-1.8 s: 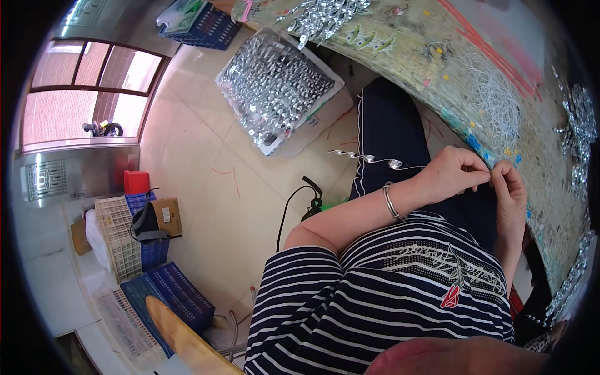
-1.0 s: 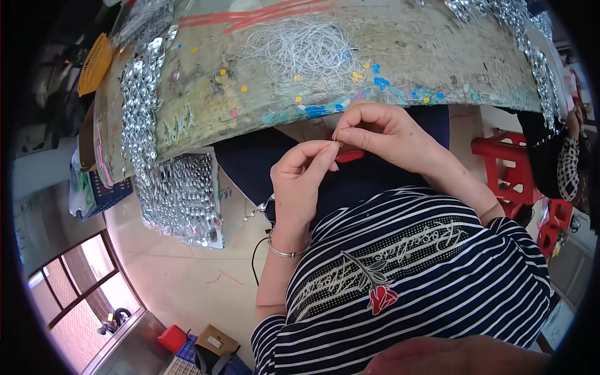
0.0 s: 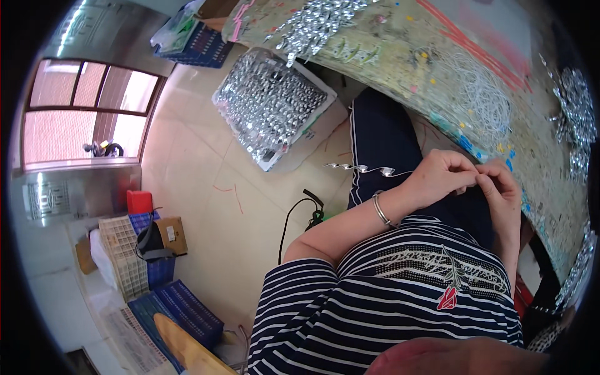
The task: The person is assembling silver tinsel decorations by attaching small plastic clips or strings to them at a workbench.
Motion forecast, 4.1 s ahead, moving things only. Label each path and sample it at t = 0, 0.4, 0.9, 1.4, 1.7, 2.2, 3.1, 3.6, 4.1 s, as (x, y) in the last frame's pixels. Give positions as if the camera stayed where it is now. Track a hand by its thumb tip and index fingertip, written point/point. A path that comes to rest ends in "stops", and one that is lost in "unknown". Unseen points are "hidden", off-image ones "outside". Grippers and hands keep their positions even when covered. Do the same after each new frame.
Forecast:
twisted silver icicle ornament: (363, 169) (360, 169) (359, 172) (387, 167) (397, 170) (401, 173) (405, 174) (404, 173) (398, 174)
thin silver string: (477, 172) (477, 173) (484, 177) (470, 174) (468, 165) (469, 169) (466, 165) stops
left hand: (475, 176)/(474, 180) (472, 176)/(471, 180) (469, 177)/(470, 177) (461, 171)/(463, 170) (462, 172)/(464, 171) (464, 174)/(463, 175) (458, 175)/(460, 172) stops
right hand: (481, 176)/(480, 172) (482, 175)/(486, 176) (501, 176)/(497, 185) (478, 180)/(479, 180) (469, 185)/(474, 178) (477, 174)/(479, 176) (478, 175)/(477, 172) (472, 179)/(476, 176) (469, 176)/(471, 177)

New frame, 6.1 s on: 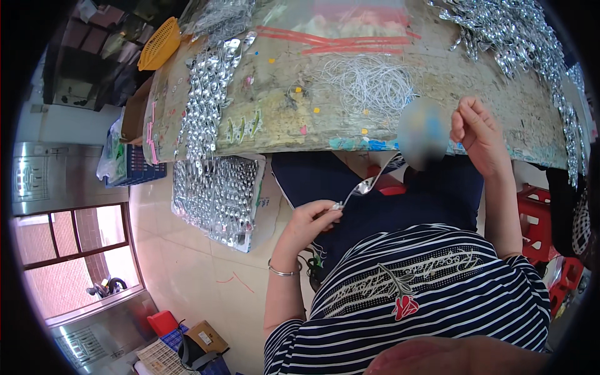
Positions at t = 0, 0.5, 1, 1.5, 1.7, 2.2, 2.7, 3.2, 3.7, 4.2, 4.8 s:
twisted silver icicle ornament: (367, 185) (193, 93) hidden hidden hidden hidden hidden hidden hidden hidden hidden
twisted silver icicle ornament: hidden hidden hidden hidden hidden hidden (494, 108) (482, 107) (381, 116) (400, 176) (382, 170)
bunch of twisted silver ornaments: (473, 33) (473, 33) (473, 33) (450, 18) (451, 23) (453, 43) (461, 87) (456, 89) stops
left hand: (339, 214)/(340, 207) (189, 131)/(185, 121) (206, 123)/(195, 109) (255, 147)/(248, 135) (273, 159)/(271, 148) (289, 165)/(289, 156) (313, 174)/(316, 164) (335, 177)/(338, 168) (374, 174)/(376, 155) (384, 195)/(386, 181) (368, 189)/(373, 177)
right hand: (465, 104)/(460, 109) (440, 127)/(431, 131) (465, 87)/(459, 90) (445, 23)/(444, 10) (446, 25)/(443, 10) (452, 46)/(448, 38) (454, 109)/(446, 89) (482, 121)/(489, 116) (447, 148)/(446, 143) (426, 156)/(425, 153) (423, 134)/(425, 127)

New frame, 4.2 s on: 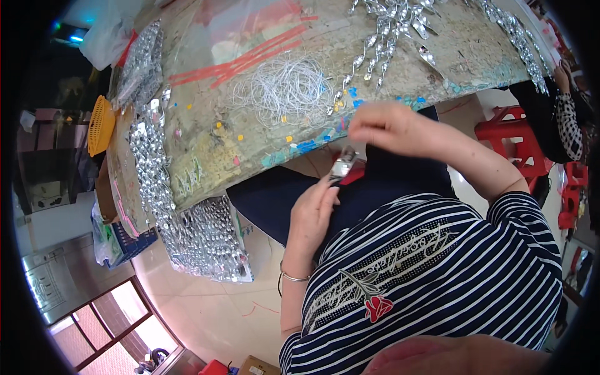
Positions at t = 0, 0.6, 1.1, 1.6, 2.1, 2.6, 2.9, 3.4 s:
twisted silver icicle ornament: (342, 167) (322, 168) (303, 171) (324, 177) (287, 190) (305, 175) (296, 160) (308, 165)
thin silver string: hidden hidden (343, 130) (339, 182) (344, 154) (323, 186) (325, 158) (319, 151)
left hand: (334, 192)/(334, 176) (317, 191)/(319, 177) (315, 191)/(311, 173) (335, 194)/(334, 184) (304, 200)/(302, 197) (322, 185)/(321, 185) (304, 179)/(308, 172) (320, 186)/(309, 162)
right hand: (358, 138)/(357, 135) (354, 114)/(353, 107) (356, 140)/(359, 141) (358, 179)/(353, 169) (393, 106)/(388, 95) (331, 187)/(326, 178) (338, 154)/(339, 158) (333, 144)/(335, 146)

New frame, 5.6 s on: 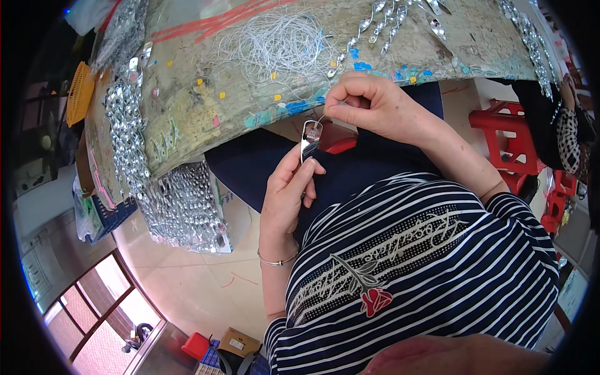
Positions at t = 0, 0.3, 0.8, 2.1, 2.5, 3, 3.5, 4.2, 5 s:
twisted silver icicle ornament: (310, 142) (311, 142) (312, 142) (314, 142) (314, 144) (317, 160) hidden hidden (254, 222)
thin silver string: (320, 119) (319, 120) (318, 115) (305, 121) (317, 123) (324, 133) (316, 145) (329, 128) (332, 123)
left hand: (311, 161)/(312, 142) (311, 161)/(313, 143) (312, 162)/(313, 144) (322, 160)/(310, 129) (323, 164)/(310, 130) (324, 169)/(322, 136) (312, 156)/(315, 148) (296, 159)/(298, 149) (316, 152)/(320, 145)
right hand: (332, 112)/(333, 111) (331, 113)/(331, 112) (330, 111)/(329, 107) (328, 132)/(329, 126) (330, 133)/(331, 128) (322, 126)/(321, 131) (325, 142)/(322, 141) (365, 102)/(365, 101) (349, 97)/(346, 98)

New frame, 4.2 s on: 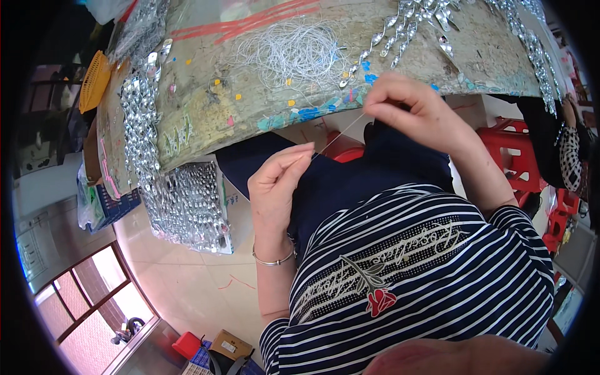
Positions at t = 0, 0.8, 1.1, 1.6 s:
thin silver string: (339, 134) (343, 130) (342, 131) (322, 152)
left hand: (306, 161)/(309, 152) (326, 156)/(330, 150) (331, 156)/(334, 149) (337, 160)/(340, 154)
right hand: (374, 111)/(375, 111) (360, 105)/(357, 106) (352, 107)/(346, 109) (334, 152)/(332, 147)

